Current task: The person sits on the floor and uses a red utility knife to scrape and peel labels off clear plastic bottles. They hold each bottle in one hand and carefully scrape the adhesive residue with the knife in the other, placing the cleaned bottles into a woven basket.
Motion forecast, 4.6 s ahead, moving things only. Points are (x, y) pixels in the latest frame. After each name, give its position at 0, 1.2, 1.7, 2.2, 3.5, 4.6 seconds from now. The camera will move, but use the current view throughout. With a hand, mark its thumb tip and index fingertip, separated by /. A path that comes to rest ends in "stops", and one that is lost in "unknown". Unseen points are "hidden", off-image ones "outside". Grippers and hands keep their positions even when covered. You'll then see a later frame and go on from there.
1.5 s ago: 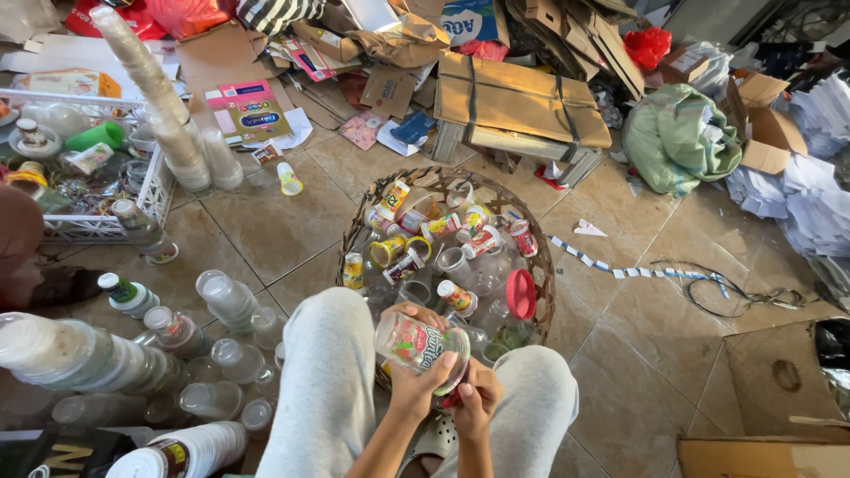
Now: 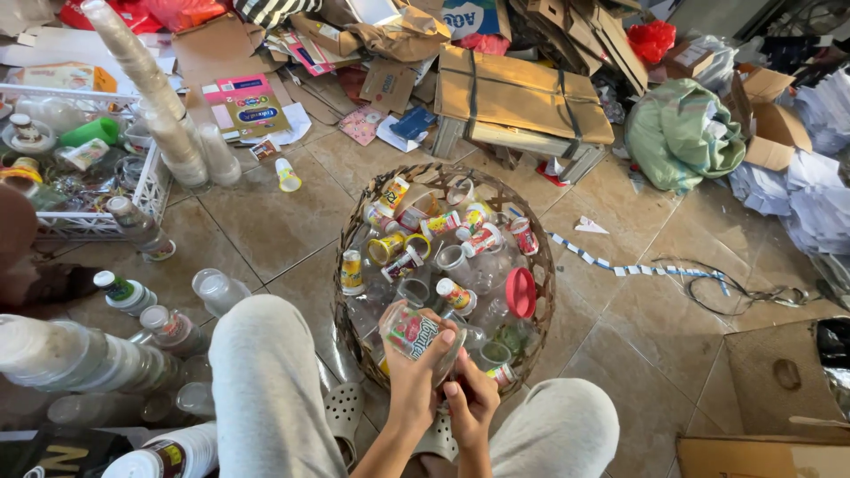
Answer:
clear plastic cup with printed label: (418, 335) (411, 348) (409, 349) (409, 343) (410, 356) (379, 337)
red utility knife: hidden (463, 381) (463, 378) (459, 373) (493, 388) (471, 371)
left hand: (450, 339)/(408, 303) (444, 347)/(387, 317) (444, 347)/(387, 318) (442, 344)/(390, 316) (446, 348)/(384, 333) (411, 330)/(374, 314)
right hand: (450, 385)/(461, 350) (458, 393)/(461, 388) (459, 382)/(459, 372) (456, 380)/(455, 368) (500, 362)/(501, 358) (450, 372)/(461, 343)

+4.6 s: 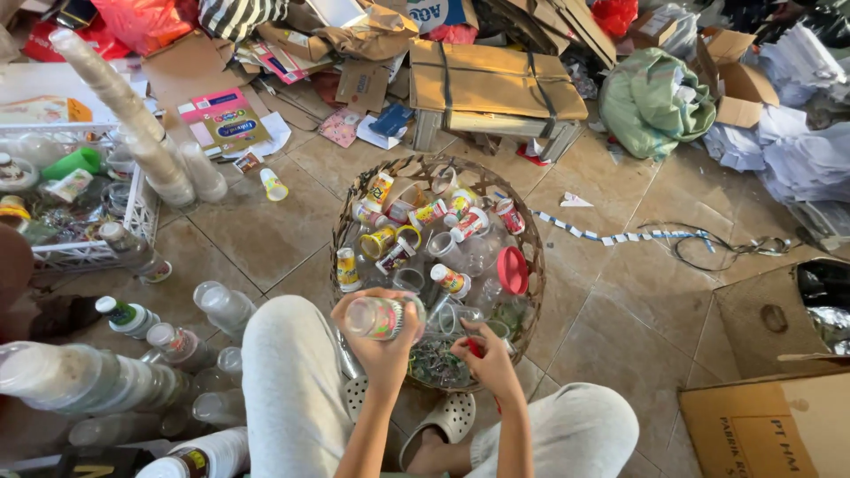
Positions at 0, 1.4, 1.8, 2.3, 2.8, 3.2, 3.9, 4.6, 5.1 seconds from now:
clear plastic cup with printed label: (382, 319) (358, 320) (367, 309) (381, 291) (381, 287) (376, 285) (345, 286) (334, 291) (336, 291)
red utility knife: (473, 347) (442, 360) (452, 345) (466, 317) (449, 321) (450, 330) (447, 364) (433, 348) (428, 365)
woven basket of plastic cups: (437, 272) (437, 274) (456, 244) (464, 219) (461, 222) (461, 226) (458, 256) (460, 256) (456, 262)
left hand: (411, 309)/(375, 297) (386, 312)/(343, 298) (394, 300)/(355, 285) (406, 288)/(368, 270) (405, 284)/(372, 268) (398, 281)/(364, 265) (371, 278)/(332, 263) (350, 280)/(326, 274) (352, 282)/(329, 272)
right hand: (454, 350)/(461, 322) (431, 366)/(436, 363) (446, 347)/(452, 333) (459, 321)/(458, 311) (448, 329)/(444, 318) (447, 335)/(446, 323) (442, 367)/(436, 353) (427, 356)/(431, 352) (421, 370)/(424, 362)

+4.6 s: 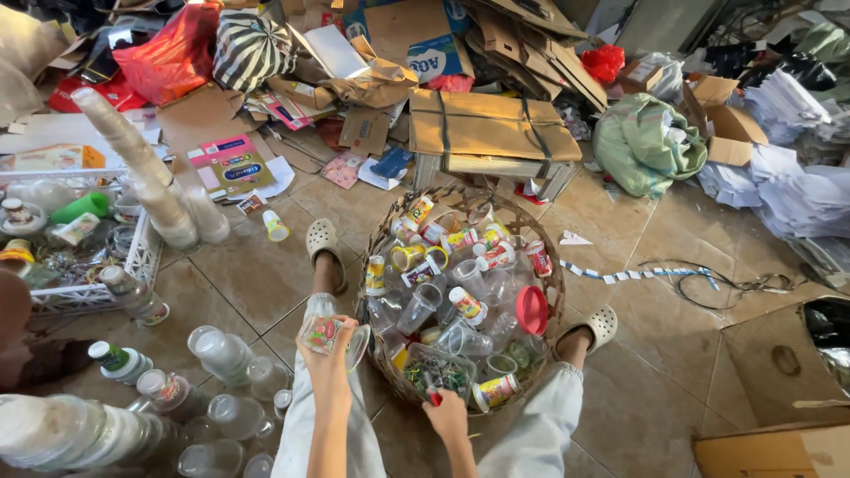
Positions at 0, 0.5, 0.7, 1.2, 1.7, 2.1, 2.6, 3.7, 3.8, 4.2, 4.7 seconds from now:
clear plastic cup with printed label: (331, 337) (332, 337) (312, 340) (268, 347) (306, 334) (346, 326) (370, 334) (416, 335) (416, 336) (423, 335) (420, 347)
red utility knife: (434, 397) (429, 416) (430, 423) (430, 430) (434, 426) (432, 421) (434, 421) (480, 399) (475, 412) (456, 369) (470, 409)
woven basket of plastic cups: (461, 299) (457, 306) (450, 313) stops
left hand: (347, 326)/(323, 320) (349, 328)/(326, 317) (322, 329)/(301, 316) (274, 336)/(262, 325) (297, 331)/(301, 323) (340, 321)/(345, 311) (358, 322)/(370, 317) (406, 318)/(411, 313) (405, 320)/(411, 314) (431, 334)/(439, 321) (417, 342)/(430, 332)
right hand: (428, 406)/(432, 402) (421, 422)/(425, 413) (423, 426)/(426, 423) (418, 434)/(420, 430) (422, 431)/(423, 424) (426, 426)/(426, 420) (424, 425)/(424, 418) (496, 343)/(478, 329) (479, 349)/(476, 327) (452, 371)/(451, 342) (451, 405)/(451, 378)

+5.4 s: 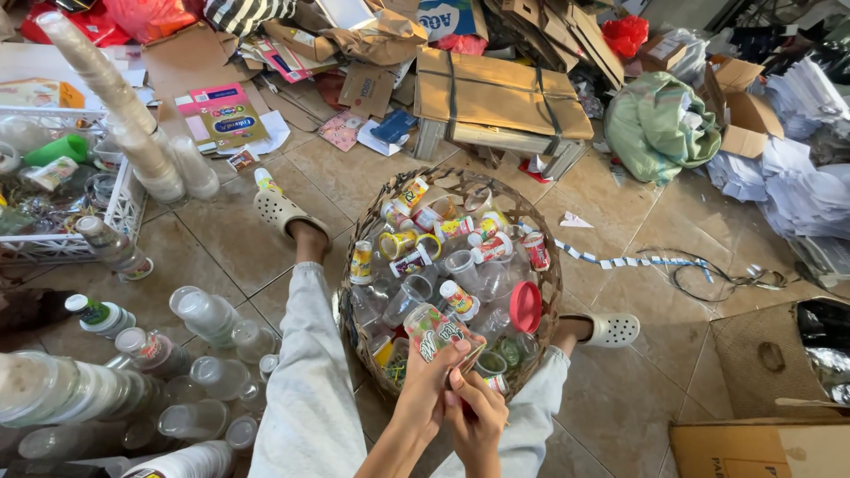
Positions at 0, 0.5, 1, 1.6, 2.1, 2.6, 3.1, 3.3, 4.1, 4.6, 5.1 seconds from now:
clear plastic cup with printed label: (441, 337) (436, 337) (433, 344) (433, 347) (427, 347) (435, 358) (404, 345) (372, 329) (368, 329) (386, 333) (389, 333)
red utility knife: hidden hidden hidden hidden hidden hidden (465, 410) (448, 417) (465, 429) stops
left hand: (459, 346)/(453, 323) (457, 347)/(452, 328) (459, 352)/(453, 335) (467, 361)/(451, 331) (457, 356)/(451, 336) (468, 366)/(456, 339) (434, 345)/(401, 322) (397, 324)/(371, 313) (385, 328)/(376, 312) (384, 324)/(397, 317) (385, 324)/(403, 318)
right hand: (446, 393)/(449, 376) (454, 389)/(457, 370) (452, 390)/(453, 376) (467, 382)/(466, 370) (461, 383)/(463, 364) (470, 384)/(465, 374) (466, 369)/(458, 345) (433, 380)/(422, 365) (451, 377)/(440, 357) (452, 382)/(446, 367) (452, 385)/(444, 373)

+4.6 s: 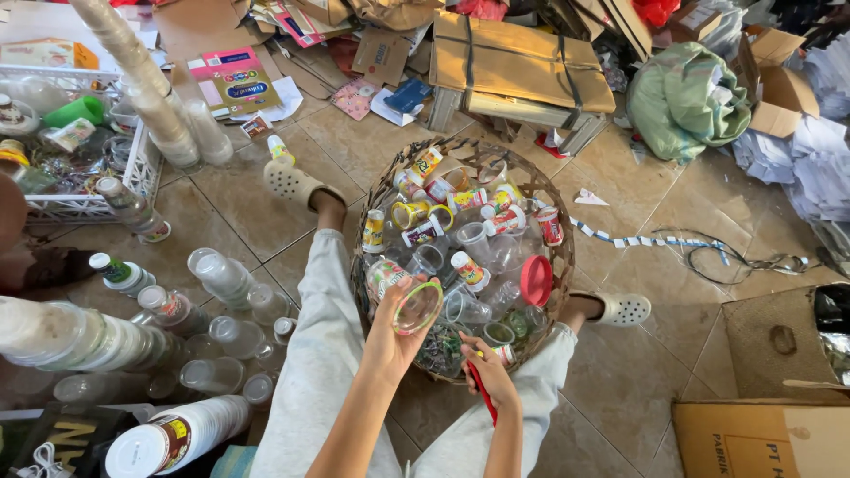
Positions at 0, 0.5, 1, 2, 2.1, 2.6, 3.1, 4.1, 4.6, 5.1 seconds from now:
clear plastic cup with printed label: (404, 293) (407, 294) (407, 295) (439, 310) (437, 312) (410, 326) (417, 330) (449, 333) (443, 328) (442, 313)
red utility knife: (482, 389) (482, 388) (496, 388) (467, 365) (468, 363) (464, 372) hidden hidden hidden hidden
left hand: (402, 284)/(415, 278) (404, 284)/(421, 280) (394, 279)/(404, 272) (460, 314)/(428, 273) (458, 314)/(420, 273) (436, 321)/(382, 289) (444, 326)/(388, 296) (477, 336)/(432, 292) (474, 333)/(430, 289) (469, 322)/(435, 280)
right hand: (465, 346)/(460, 332) (465, 348)/(457, 338) (472, 341)/(474, 327) (451, 378)/(461, 373) (452, 376)/(460, 371) (452, 388)/(460, 382) (449, 382)/(459, 379) (470, 382)/(475, 390) (482, 357)/(480, 362) (470, 352)/(470, 349)

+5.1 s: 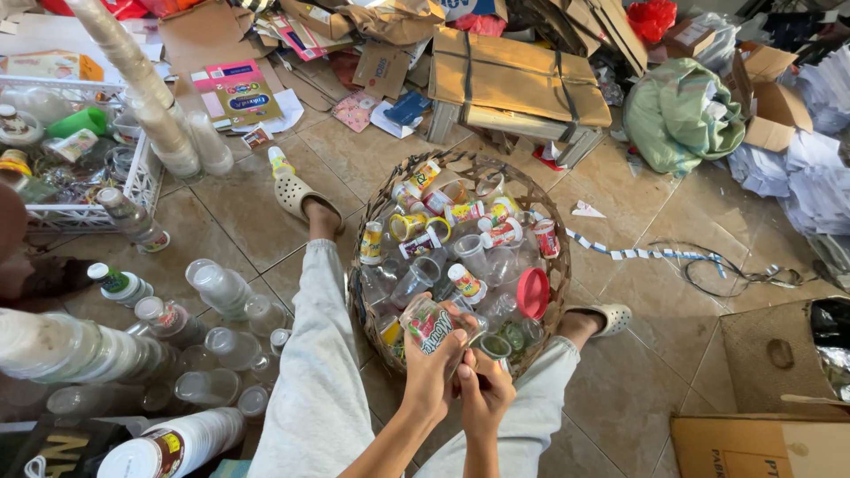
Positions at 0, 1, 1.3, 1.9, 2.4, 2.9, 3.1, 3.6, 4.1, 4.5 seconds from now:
clear plastic cup with printed label: (436, 328) (434, 312) (434, 311) (432, 309) (423, 310) (422, 310) (425, 316) (432, 313) (411, 300) (394, 296)
red utility knife: hidden hidden (454, 360) (456, 363) (450, 359) (444, 361) (448, 370) (451, 376) (467, 388) (507, 367)
left hand: (462, 338)/(429, 295) (455, 317)/(432, 285) (453, 316)/(435, 289) (446, 313)/(438, 298) (443, 314)/(425, 284) (444, 316)/(426, 287) (445, 320)/(422, 289) (447, 318)/(430, 286) (424, 296)/(424, 285) (412, 314)/(407, 258)
right hand: (464, 367)/(464, 364) (459, 340)/(454, 346) (461, 334)/(456, 342) (448, 334)/(444, 339) (459, 327)/(451, 341) (452, 338)/(447, 345) (462, 332)/(452, 340) (477, 336)/(466, 344) (472, 345)/(483, 323) (505, 327)/(516, 300)

